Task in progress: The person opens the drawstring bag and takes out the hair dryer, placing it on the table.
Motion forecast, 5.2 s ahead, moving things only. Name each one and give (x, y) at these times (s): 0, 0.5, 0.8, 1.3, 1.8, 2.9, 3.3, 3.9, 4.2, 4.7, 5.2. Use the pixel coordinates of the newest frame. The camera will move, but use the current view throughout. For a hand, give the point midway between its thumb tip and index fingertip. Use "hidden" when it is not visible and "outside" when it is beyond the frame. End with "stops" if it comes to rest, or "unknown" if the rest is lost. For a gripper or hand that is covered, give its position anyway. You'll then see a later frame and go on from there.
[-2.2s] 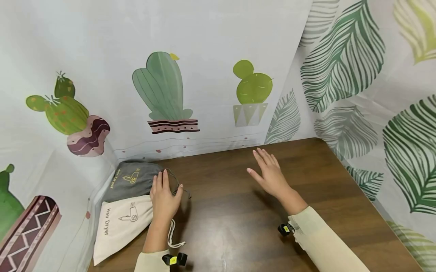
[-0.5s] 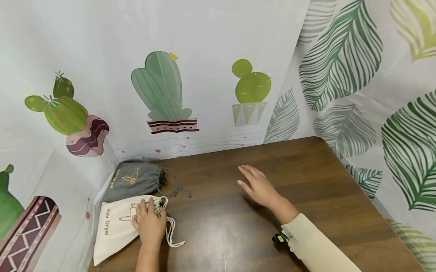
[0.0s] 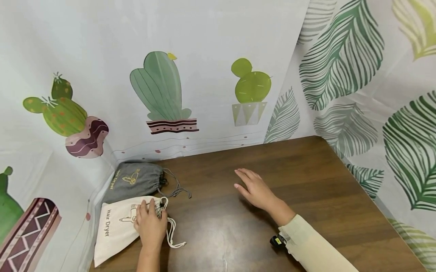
cream drawstring hair dryer bag: (127, 223) (132, 222) (135, 222) (140, 222) (149, 220) (164, 216) (168, 214) (176, 213) (176, 213) (177, 213) (184, 210)
left hand: (159, 206) (164, 206) (167, 205) (173, 205) (178, 204) (193, 207) (198, 207) (201, 205) (202, 205) (191, 207) (178, 208)
right hand: (237, 179) (234, 184) (233, 185) (229, 187) (227, 190) (218, 199) (214, 203) (211, 206) (210, 205) (209, 206) (214, 203)

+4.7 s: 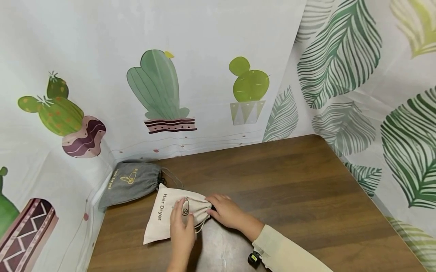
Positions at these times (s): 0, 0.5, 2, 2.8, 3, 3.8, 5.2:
cream drawstring hair dryer bag: (176, 212) (182, 210) (195, 200) (198, 196) (199, 195) (202, 191) (207, 186)
left hand: (189, 206) (176, 208) (171, 216) (173, 206) (173, 205) (176, 196) (182, 193)
right hand: (208, 205) (213, 203) (226, 195) (229, 196) (229, 197) (231, 199) (230, 203)

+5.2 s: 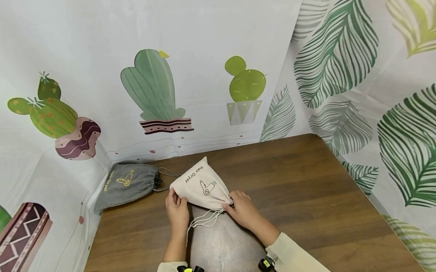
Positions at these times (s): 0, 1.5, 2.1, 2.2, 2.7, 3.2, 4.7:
cream drawstring hair dryer bag: (204, 187) (214, 177) (218, 173) stops
left hand: (179, 194) (209, 186) (218, 187) (219, 188) (220, 197) (221, 199) (223, 200)

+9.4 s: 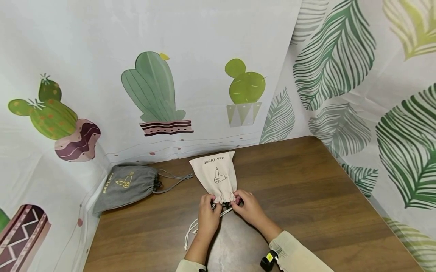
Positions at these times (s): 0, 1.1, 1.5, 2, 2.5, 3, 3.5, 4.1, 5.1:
left hand: (219, 202) (219, 202) (218, 202) (217, 203) (215, 203) (214, 203) (212, 204) stops

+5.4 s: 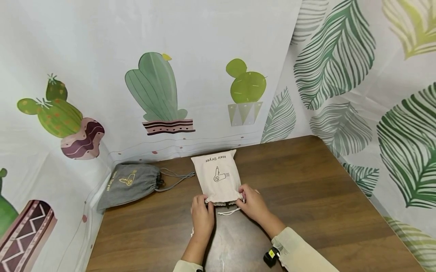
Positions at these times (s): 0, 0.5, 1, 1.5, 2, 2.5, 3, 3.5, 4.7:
left hand: (210, 201) (208, 201) (207, 201) (204, 202) (201, 203) (201, 204) (202, 206) (201, 207) (204, 204)
right hand: (241, 197) (241, 197) (242, 197) (246, 195) stops

